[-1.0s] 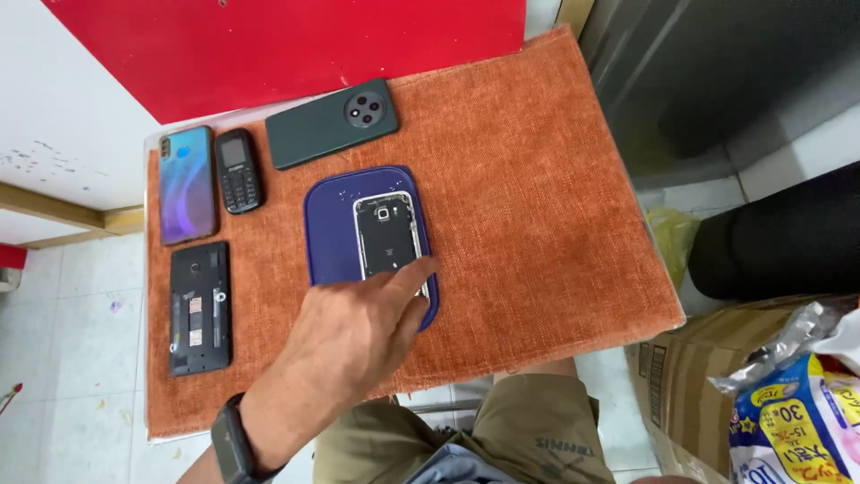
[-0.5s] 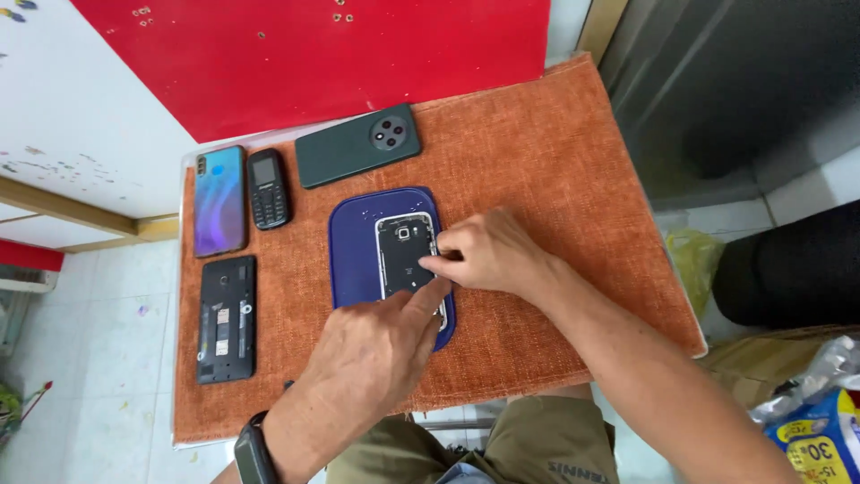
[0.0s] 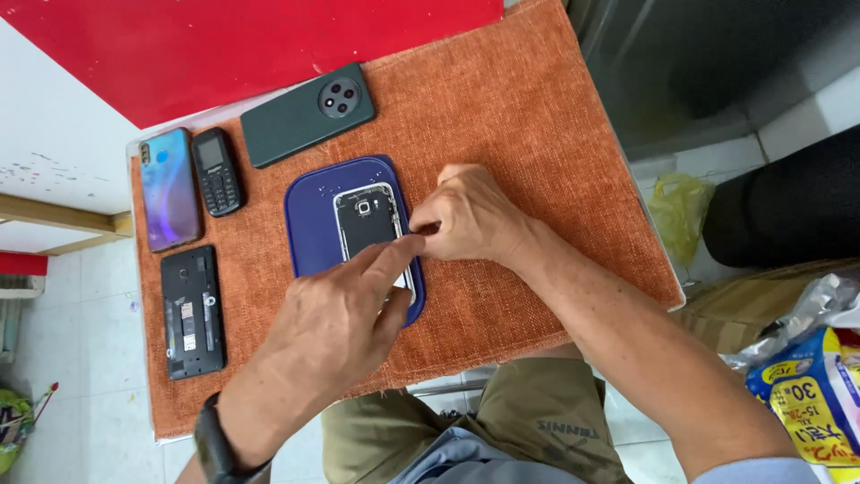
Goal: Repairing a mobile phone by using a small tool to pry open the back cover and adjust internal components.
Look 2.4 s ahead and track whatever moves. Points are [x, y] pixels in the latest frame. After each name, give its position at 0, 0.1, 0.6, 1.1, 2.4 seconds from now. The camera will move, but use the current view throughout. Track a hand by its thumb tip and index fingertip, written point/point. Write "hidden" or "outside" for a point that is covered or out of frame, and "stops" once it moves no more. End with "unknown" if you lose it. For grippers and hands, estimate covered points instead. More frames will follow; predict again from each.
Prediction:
left hand: [402, 295]/[416, 242] [396, 301]/[418, 251] [404, 290]/[412, 254] [409, 286]/[405, 234] [406, 288]/[408, 263]

